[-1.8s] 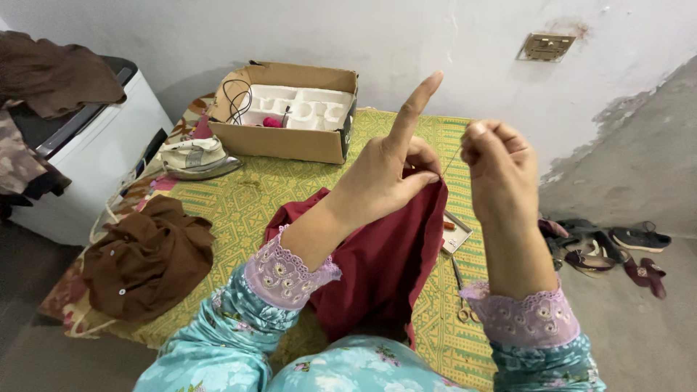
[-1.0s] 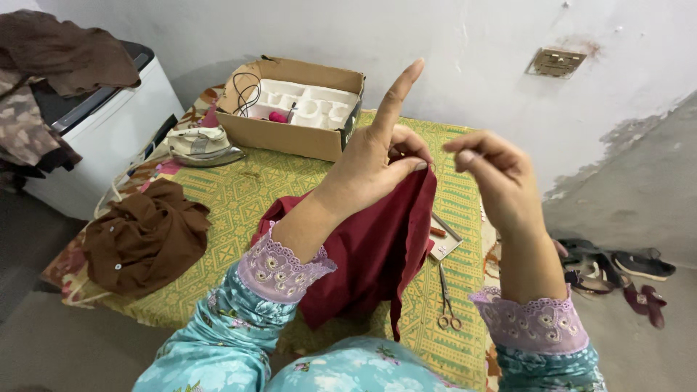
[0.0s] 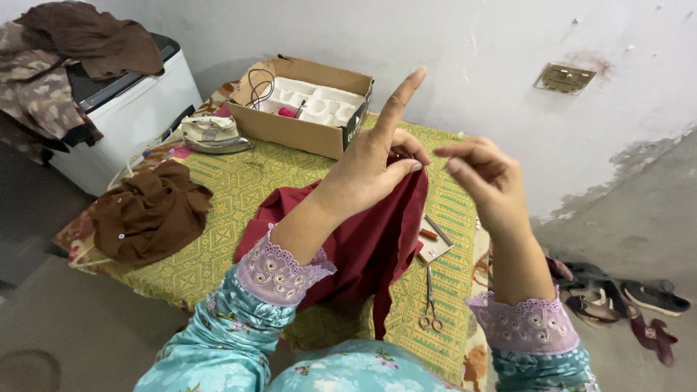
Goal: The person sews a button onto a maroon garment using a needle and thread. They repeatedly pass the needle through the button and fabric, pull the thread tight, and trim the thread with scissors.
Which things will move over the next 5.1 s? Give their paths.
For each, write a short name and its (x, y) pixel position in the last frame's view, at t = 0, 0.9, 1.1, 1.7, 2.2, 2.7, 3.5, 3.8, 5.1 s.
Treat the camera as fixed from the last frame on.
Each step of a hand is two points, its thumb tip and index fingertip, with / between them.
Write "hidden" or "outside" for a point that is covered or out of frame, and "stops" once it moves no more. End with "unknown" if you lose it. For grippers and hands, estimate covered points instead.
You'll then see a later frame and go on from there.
maroon garment: (359, 245) (373, 251) (370, 250) (366, 251) (362, 251) (364, 249) (373, 238) (374, 240) (369, 247)
small white button: hidden hidden hidden hidden hidden hidden (421, 163) (426, 167) (428, 182)
sewing needle with thread: hidden hidden hidden (501, 131) (470, 137) hidden hidden hidden (445, 182)
left hand: (422, 163)/(416, 71) (423, 164)/(424, 75) (424, 163)/(425, 74) (419, 164)/(421, 77) (416, 172)/(427, 96) (426, 167)/(425, 113) (409, 157)/(411, 119) (414, 166)/(412, 119) (423, 184)/(428, 136)
right hand: (451, 164)/(444, 156) (517, 134)/(521, 125) (453, 169)/(447, 159) (510, 125)/(512, 135) (479, 129)/(479, 138) (473, 129)/(476, 132) (451, 164)/(448, 151) (453, 167)/(450, 153) (454, 176)/(450, 177)

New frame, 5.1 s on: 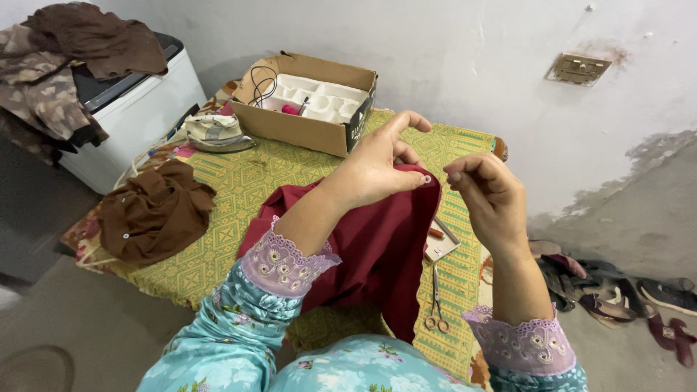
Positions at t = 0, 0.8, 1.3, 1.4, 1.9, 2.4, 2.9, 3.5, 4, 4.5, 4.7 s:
small white button: (427, 179) (428, 182) (430, 180) (429, 179) (434, 175) (441, 172) stops
left hand: (422, 180)/(427, 131) (423, 182)/(429, 135) (427, 182)/(431, 134) (428, 181)/(431, 133) (430, 177)/(430, 128) (430, 170)/(432, 124) stops
right hand: (455, 171)/(451, 173) (447, 185)/(440, 177) (447, 179)/(443, 173) (443, 181)/(440, 177) (448, 180)/(446, 178) (455, 174)/(454, 175) (463, 173)/(463, 170) (458, 174)/(459, 175) (457, 177)/(459, 178) (453, 179)/(496, 143) (453, 177)/(491, 143)

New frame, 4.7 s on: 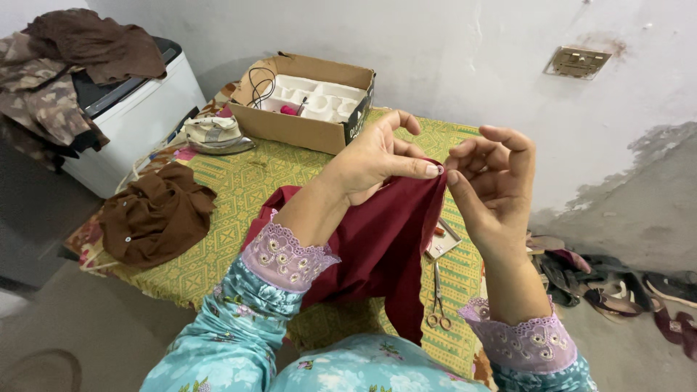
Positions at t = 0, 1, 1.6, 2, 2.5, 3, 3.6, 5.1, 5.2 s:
small white button: (440, 169) (436, 161) hidden hidden hidden hidden hidden (425, 163) (420, 161)
sewing needle with thread: (446, 169) hidden hidden hidden (440, 177) (467, 167) hidden (461, 155) (478, 149)
left hand: (428, 164)/(420, 131) (430, 159)/(413, 125) (428, 167)/(424, 132) (426, 160)/(423, 127) (431, 178)/(429, 138) (431, 180)/(432, 138) (420, 156)/(410, 106) (415, 157)/(402, 127) (412, 154)/(400, 124)
right hand: (448, 172)/(485, 137) (491, 143)/(490, 147) (482, 165)/(481, 162) (498, 185)/(470, 190) (449, 186)/(448, 179) (484, 163)/(482, 164) (442, 184)/(447, 178) (480, 152)/(485, 163) (499, 152)/(503, 165)

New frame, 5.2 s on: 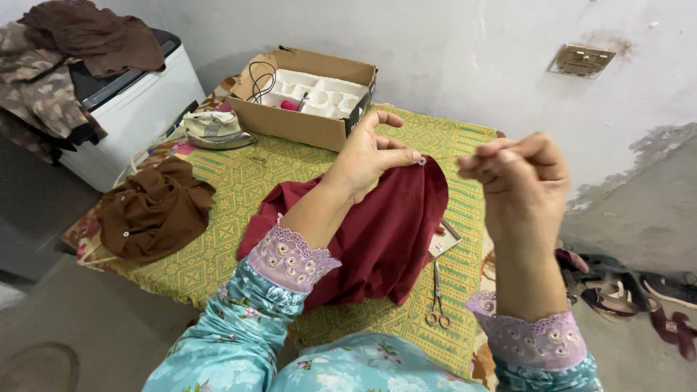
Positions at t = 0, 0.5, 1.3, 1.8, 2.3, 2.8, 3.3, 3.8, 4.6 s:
small white button: (421, 160) (413, 155) (410, 152) (412, 152) (411, 151) (413, 150) (423, 153) stops
sewing needle with thread: (480, 149) (571, 119) (466, 145) (472, 142) (478, 139) (454, 146) (431, 153) (437, 160) (433, 174)
left hand: (413, 152)/(402, 123) (409, 150)/(401, 125) (405, 144)/(396, 121) (409, 143)/(399, 120) (408, 144)/(398, 120) (409, 142)/(399, 118) (415, 146)/(407, 123) (414, 144)/(402, 121) (420, 154)/(418, 116)
right hand: (502, 152)/(505, 165) (615, 116)/(615, 121) (472, 138)/(476, 145) (466, 153)/(465, 148) (489, 134)/(491, 143) (439, 159)/(449, 144) (438, 150)/(443, 149) (443, 154)/(445, 152) (441, 165)/(447, 168)

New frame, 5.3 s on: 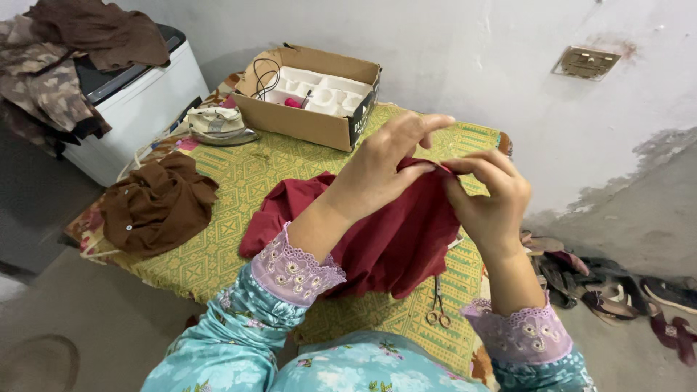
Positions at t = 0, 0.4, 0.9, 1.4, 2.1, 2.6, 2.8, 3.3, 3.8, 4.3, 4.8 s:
maroon garment: (376, 240) (380, 234) (367, 239) (362, 230) (346, 225) (339, 223) (334, 222) (319, 221) (324, 214) (328, 219) (325, 221)
small white button: hidden hidden hidden (407, 152) (395, 146) (390, 147) hidden hidden hidden hidden hidden
sewing needle with thread: hidden hidden (492, 141) (475, 145) (392, 146) (384, 144) (381, 142) (392, 145) (403, 148) (399, 145) (487, 122)
left hand: (433, 165)/(450, 115) (432, 163)/(433, 146) (406, 175)/(409, 145) (392, 152)/(395, 134) (381, 142)/(384, 123) (380, 141)/(381, 116) (377, 142)/(375, 115) (380, 141)/(377, 109) (380, 144)/(369, 99) (385, 149)/(377, 102) (374, 139)/(368, 96)
right hand: (448, 172)/(451, 158) (459, 165)/(464, 177) (523, 140)/(496, 131) (491, 143)/(501, 131) (401, 158)/(394, 140) (396, 159)/(386, 141) (392, 159)/(384, 140) (396, 151)/(421, 144) (414, 140)/(402, 135) (404, 148)/(406, 147) (546, 110)/(531, 124)

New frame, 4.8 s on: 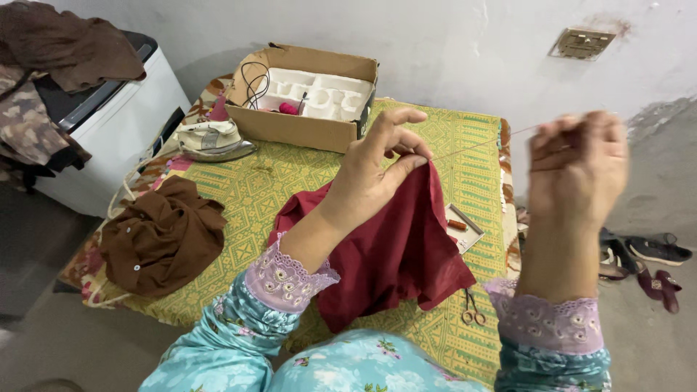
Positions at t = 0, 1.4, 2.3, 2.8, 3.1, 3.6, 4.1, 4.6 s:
maroon garment: (381, 253) (381, 252) (383, 253) (389, 255) (395, 260) (398, 260) (405, 255) (405, 258)
sewing needle with thread: (536, 127) hidden hidden (513, 136) (514, 142) hidden hidden hidden
left hand: (423, 158)/(420, 115) (427, 156)/(428, 112) (436, 159)/(439, 121) (442, 165)/(446, 128) (451, 172)/(459, 136) (442, 168)/(445, 128) (446, 186)/(440, 125) (422, 168)/(418, 131)
right hand: (605, 113)/(590, 129) (489, 146)/(480, 135) (459, 166)/(452, 154) (518, 133)/(517, 139) (520, 134)/(522, 145) (453, 196)/(469, 167) (473, 177)/(464, 174) (456, 199)/(455, 198)

